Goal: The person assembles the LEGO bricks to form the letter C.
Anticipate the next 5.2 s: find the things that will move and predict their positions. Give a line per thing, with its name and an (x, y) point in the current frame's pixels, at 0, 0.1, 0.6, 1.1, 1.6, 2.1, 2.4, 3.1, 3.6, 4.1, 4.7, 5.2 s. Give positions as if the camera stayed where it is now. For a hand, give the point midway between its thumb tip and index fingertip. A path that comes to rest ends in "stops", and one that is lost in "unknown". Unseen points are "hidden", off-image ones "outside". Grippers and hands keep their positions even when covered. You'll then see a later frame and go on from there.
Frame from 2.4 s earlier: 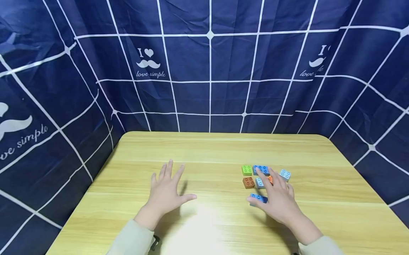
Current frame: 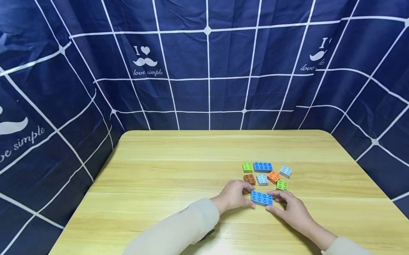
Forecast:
long sky-blue 2x4 brick: (261, 198) (261, 199) (253, 200) (233, 194) (219, 195) (215, 196) stops
left hand: (262, 200) (262, 200) (253, 201) (232, 197) (219, 198) (215, 200) stops
right hand: (274, 202) (273, 203) (265, 204) (245, 198) (231, 198) (227, 200) (226, 199) (240, 191) (271, 187) (288, 185) (290, 188) (284, 187)

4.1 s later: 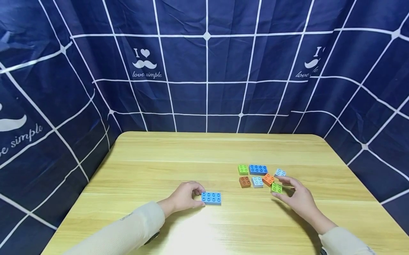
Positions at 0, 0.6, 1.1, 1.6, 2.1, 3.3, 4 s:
lime green 2x2 brick: (276, 188) (277, 188) (270, 186) (245, 187) (221, 189) (201, 194) (201, 193)
right hand: (282, 187) (284, 190) (278, 188) (252, 189) (228, 191) (208, 198) (208, 198)

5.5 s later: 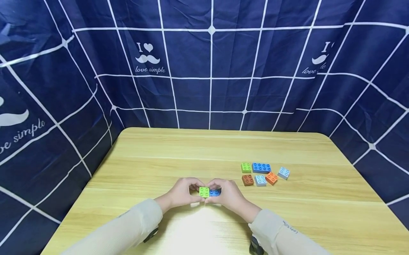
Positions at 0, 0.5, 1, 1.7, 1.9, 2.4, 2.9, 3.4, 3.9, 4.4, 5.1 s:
brown 2x2 brick: (248, 180) (248, 180) (248, 180) (248, 181) (248, 180) (246, 179) (234, 183) (226, 191) (225, 193) stops
right hand: (211, 197) (216, 192) (248, 184) (255, 180) (255, 181) (253, 181) (240, 185) (231, 194) (229, 197) (229, 197) (241, 188)

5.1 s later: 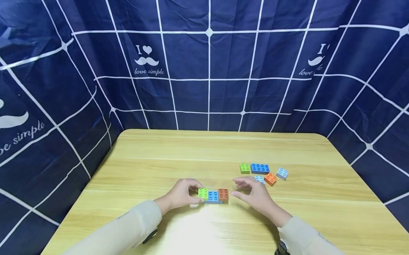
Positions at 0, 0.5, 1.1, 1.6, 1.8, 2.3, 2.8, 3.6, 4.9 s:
orange 2x2 brick: (270, 179) (270, 179) (271, 178) (272, 179) (272, 179) (269, 174) (245, 177) (212, 189) (205, 192)
right hand: (239, 188) (269, 179) (280, 179) (280, 181) (279, 181) (276, 175) (252, 178) (216, 191) (210, 195)

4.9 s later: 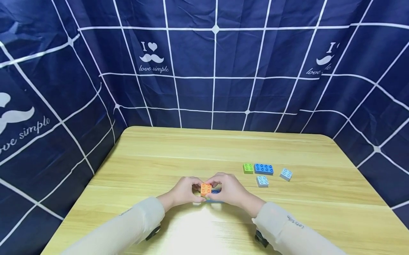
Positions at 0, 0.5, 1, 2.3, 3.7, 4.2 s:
right hand: (211, 192) (212, 193) (212, 194) (243, 181) (267, 182) (267, 179)

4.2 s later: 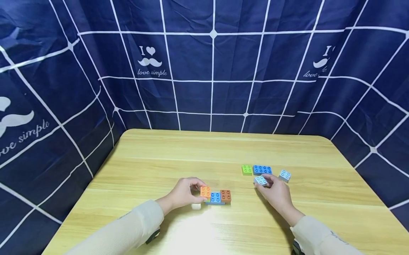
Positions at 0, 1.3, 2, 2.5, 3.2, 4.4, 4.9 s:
pale blue 2x2 brick: (261, 181) (211, 188) (204, 191) stops
right hand: (266, 181) (215, 189) (208, 192) (209, 195) (210, 195) (271, 173) (290, 174)

